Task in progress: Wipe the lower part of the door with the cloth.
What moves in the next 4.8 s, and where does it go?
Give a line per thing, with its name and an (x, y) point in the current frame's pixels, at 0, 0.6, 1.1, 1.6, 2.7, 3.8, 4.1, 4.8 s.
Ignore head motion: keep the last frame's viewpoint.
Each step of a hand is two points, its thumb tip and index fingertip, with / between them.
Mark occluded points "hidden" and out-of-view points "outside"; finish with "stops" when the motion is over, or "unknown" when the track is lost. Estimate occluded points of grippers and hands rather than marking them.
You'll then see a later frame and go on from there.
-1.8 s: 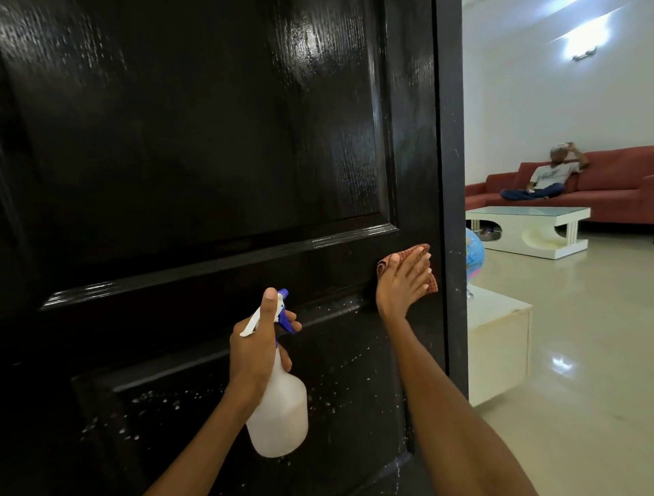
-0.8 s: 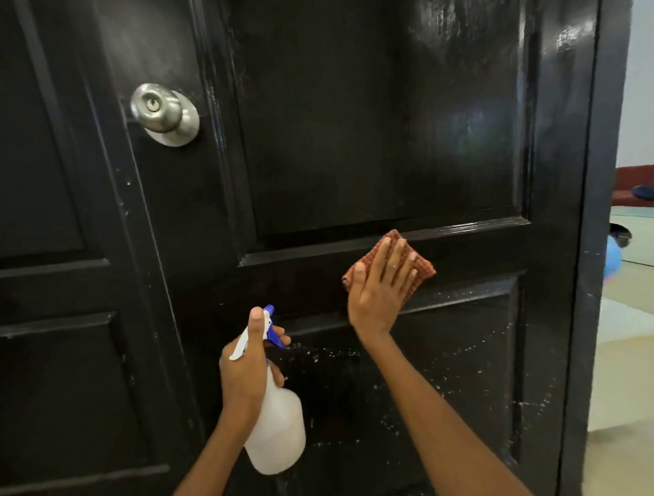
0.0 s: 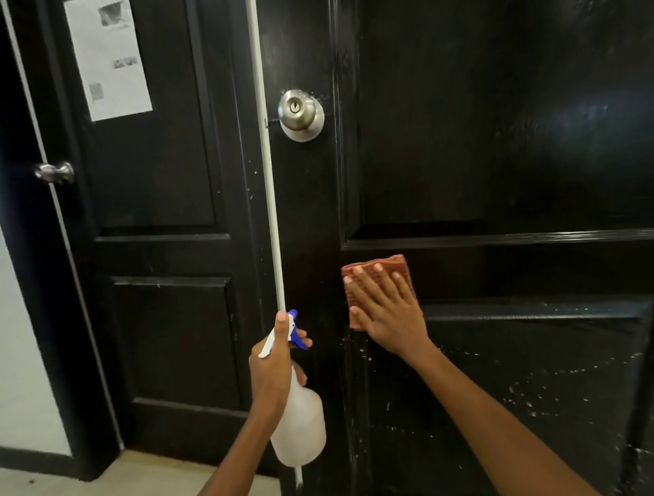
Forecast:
white spray bottle with blue nozzle: (297, 412) (276, 436) (287, 473) (326, 443) (310, 471) (320, 441) (306, 442) (391, 451)
red-orange checkered cloth: (377, 287) (322, 283) (352, 325) (463, 323) (374, 398) (418, 331) (367, 334) (542, 331)
left hand: (283, 319)/(305, 338) (264, 341)/(285, 359) (276, 369)/(294, 386) (322, 348)/(337, 366) (305, 367)/(323, 390) (314, 343)/(331, 365) (300, 343)/(318, 365) (389, 350)/(403, 375)
right hand: (358, 307)/(357, 273) (300, 306)/(293, 274) (341, 346)/(325, 319) (437, 337)/(455, 306) (355, 422)/(353, 383) (392, 319)/(421, 300) (342, 340)/(351, 308) (521, 325)/(552, 310)

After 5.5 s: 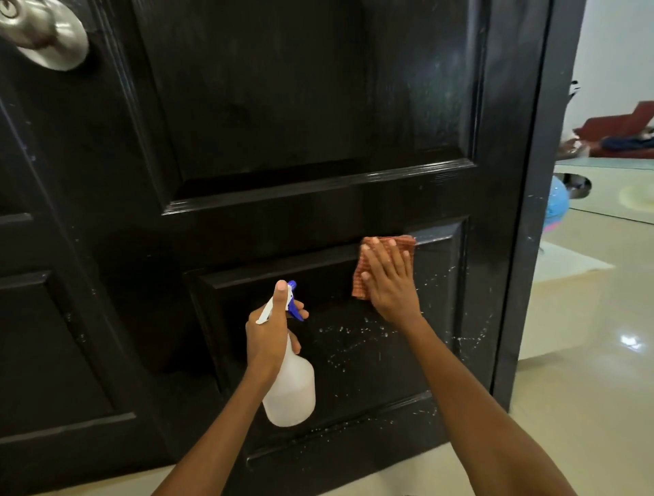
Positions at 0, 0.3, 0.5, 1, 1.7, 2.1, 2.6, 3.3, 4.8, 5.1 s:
white spray bottle with blue nozzle: (289, 378) (330, 363) (340, 369) (359, 366) (358, 400) (362, 402) (350, 446) (315, 440) (269, 455) (261, 451)
red-orange checkered cloth: (383, 264) (450, 246) (404, 262) (461, 241) (436, 333) (437, 303) (434, 378) (411, 364) (363, 327) (337, 305)
left hand: (283, 285)/(303, 307) (325, 275)/(342, 298) (337, 282)/(353, 303) (364, 284)/(377, 305) (359, 321)/(372, 342) (363, 325)/(377, 344) (350, 362)/(364, 384) (308, 355)/(327, 373) (256, 371)/(277, 384) (246, 369)/(268, 382)
right hand: (374, 270)/(379, 242) (439, 239)/(457, 226) (386, 266)/(396, 239) (449, 237)/(470, 224) (439, 318)/(453, 319) (437, 303)/(455, 292) (440, 364)/(447, 373) (408, 350)/(426, 357) (339, 307)/(370, 303) (316, 311)/(347, 294)

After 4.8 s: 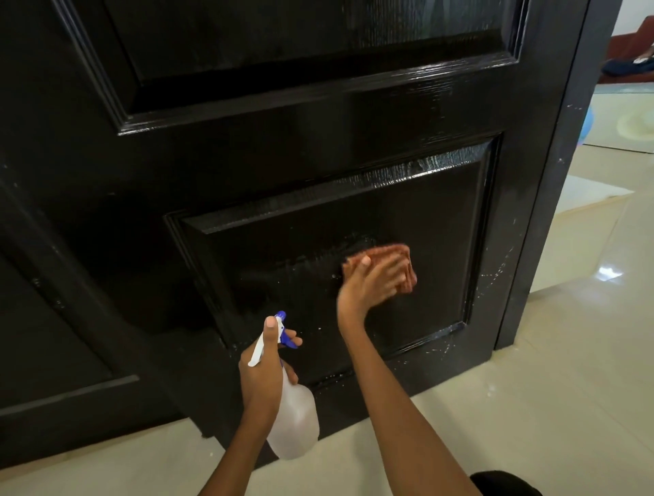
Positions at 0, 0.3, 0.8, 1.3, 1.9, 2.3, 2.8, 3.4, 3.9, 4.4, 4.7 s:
white spray bottle with blue nozzle: (293, 410) (284, 407) (278, 436) (267, 414) (261, 440) (255, 429) (264, 448) (260, 439) (238, 457) (223, 463) (230, 474)
red-orange checkered cloth: (382, 269) (352, 246) (374, 342) (323, 265) (354, 347) (291, 262) (333, 367) (334, 247) (297, 351) (247, 290) (287, 389)
left hand: (269, 324)/(293, 336) (256, 323)/(283, 335) (253, 346)/(278, 358) (233, 336)/(258, 345) (230, 355)/(255, 364) (215, 351)/(240, 355) (227, 369)/(251, 375) (223, 355)/(249, 361) (202, 373)/(232, 384) (179, 390)/(205, 395) (192, 398)/(217, 404)
right hand: (354, 248)/(389, 242) (329, 254)/(362, 233) (364, 313)/(380, 324) (297, 283)/(321, 247) (343, 326)/(368, 337) (265, 289)/(268, 252) (344, 391)/(311, 384) (310, 275)/(314, 240) (296, 385)/(272, 363) (229, 320)/(223, 287) (291, 421)/(261, 387)

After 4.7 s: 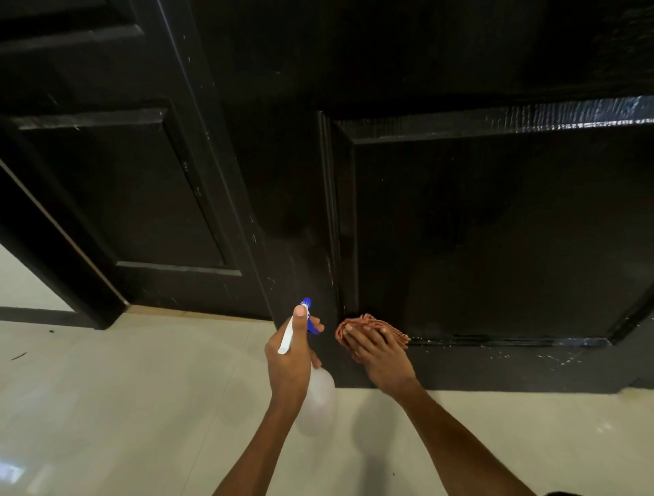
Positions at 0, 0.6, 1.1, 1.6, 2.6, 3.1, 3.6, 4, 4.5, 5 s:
white spray bottle with blue nozzle: (316, 390) (317, 386) (332, 404) (336, 411) (327, 418) (315, 423) (316, 425) (308, 411) (271, 389) (255, 407)
red-orange checkered cloth: (370, 333) (365, 258) (373, 338) (467, 340) (435, 345) (378, 351) (450, 334) (373, 286) (314, 211) (305, 262)
left hand: (297, 309)/(313, 323) (294, 310)/(313, 323) (314, 325)/(329, 338) (320, 330)/(336, 345) (315, 336)/(330, 352) (299, 339)/(316, 353) (302, 341)/(321, 357) (286, 327)/(303, 344) (238, 308)/(259, 322) (223, 318)/(242, 334)
right hand: (365, 363)/(348, 322) (343, 277)/(346, 241) (364, 365)/(358, 332) (457, 325)/(480, 335) (423, 334)/(441, 340) (371, 346)/(385, 343) (421, 334)/(454, 322) (351, 312)/(343, 282) (286, 252)/(270, 222) (311, 292)/(273, 272)

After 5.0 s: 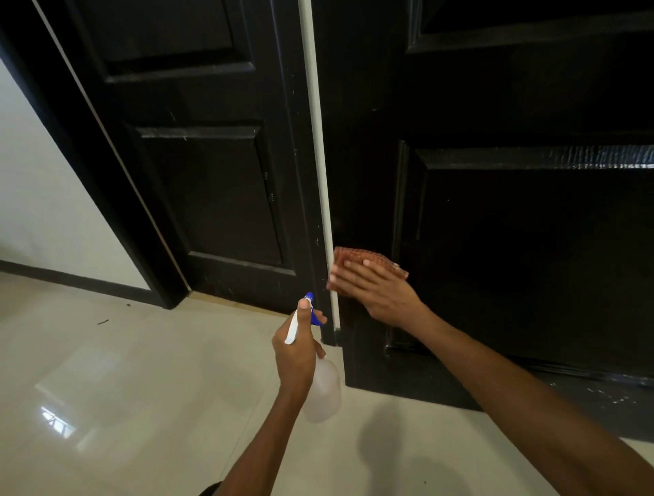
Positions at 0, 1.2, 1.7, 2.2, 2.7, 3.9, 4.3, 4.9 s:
white spray bottle with blue nozzle: (321, 380) (328, 417) (330, 430) (334, 415) (346, 427) (356, 423) (351, 425) (344, 436)
red-orange checkered cloth: (365, 267) (363, 371) (406, 382) (385, 349) (445, 362) (432, 363) (423, 362) (424, 396)
left hand: (301, 302)/(313, 319) (313, 358)/(327, 369) (315, 369)/(331, 382) (327, 356)/(334, 366) (350, 357)/(358, 375) (371, 352)/(373, 376) (360, 355)/(365, 376) (355, 370)/(361, 393)
right hand: (367, 294)/(337, 272) (371, 394)/(347, 376) (411, 404)/(387, 384) (378, 371)/(373, 336) (426, 363)/(455, 353) (417, 372)/(430, 350) (391, 371)/(406, 346) (430, 414)/(407, 397)

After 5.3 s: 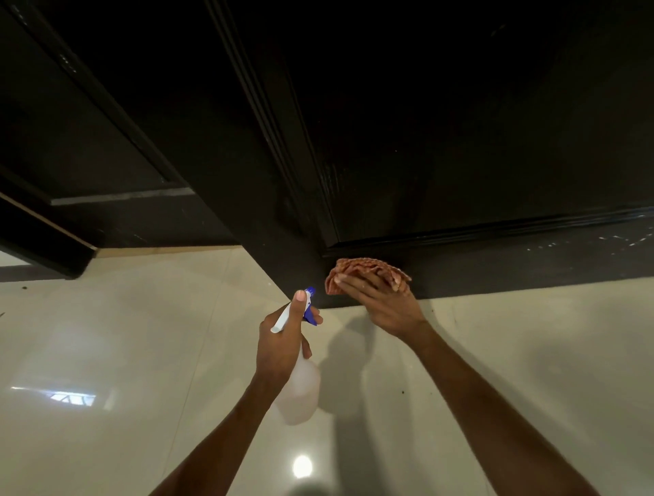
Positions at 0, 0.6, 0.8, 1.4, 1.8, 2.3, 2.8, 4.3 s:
white spray bottle with blue nozzle: (298, 379) (304, 380) (302, 380) (352, 355) (391, 345) (436, 337) (404, 351) (525, 330)
red-orange checkered cloth: (367, 275) (427, 282) (373, 298) (456, 265) (467, 258) (564, 253) (489, 284) outside
left hand: (299, 293)/(318, 316) (303, 290)/(326, 314) (304, 289)/(326, 312) (363, 257)/(380, 283) (410, 230)/(429, 261) (462, 238)/(469, 268) (432, 256)/(434, 286) (565, 231)/(557, 263)
right hand: (374, 300)/(351, 271) (407, 271)/(424, 282) (379, 283)/(389, 294) (449, 253)/(479, 261) (459, 248)/(498, 237) (565, 240)/(583, 252) (517, 268)/(510, 281) outside

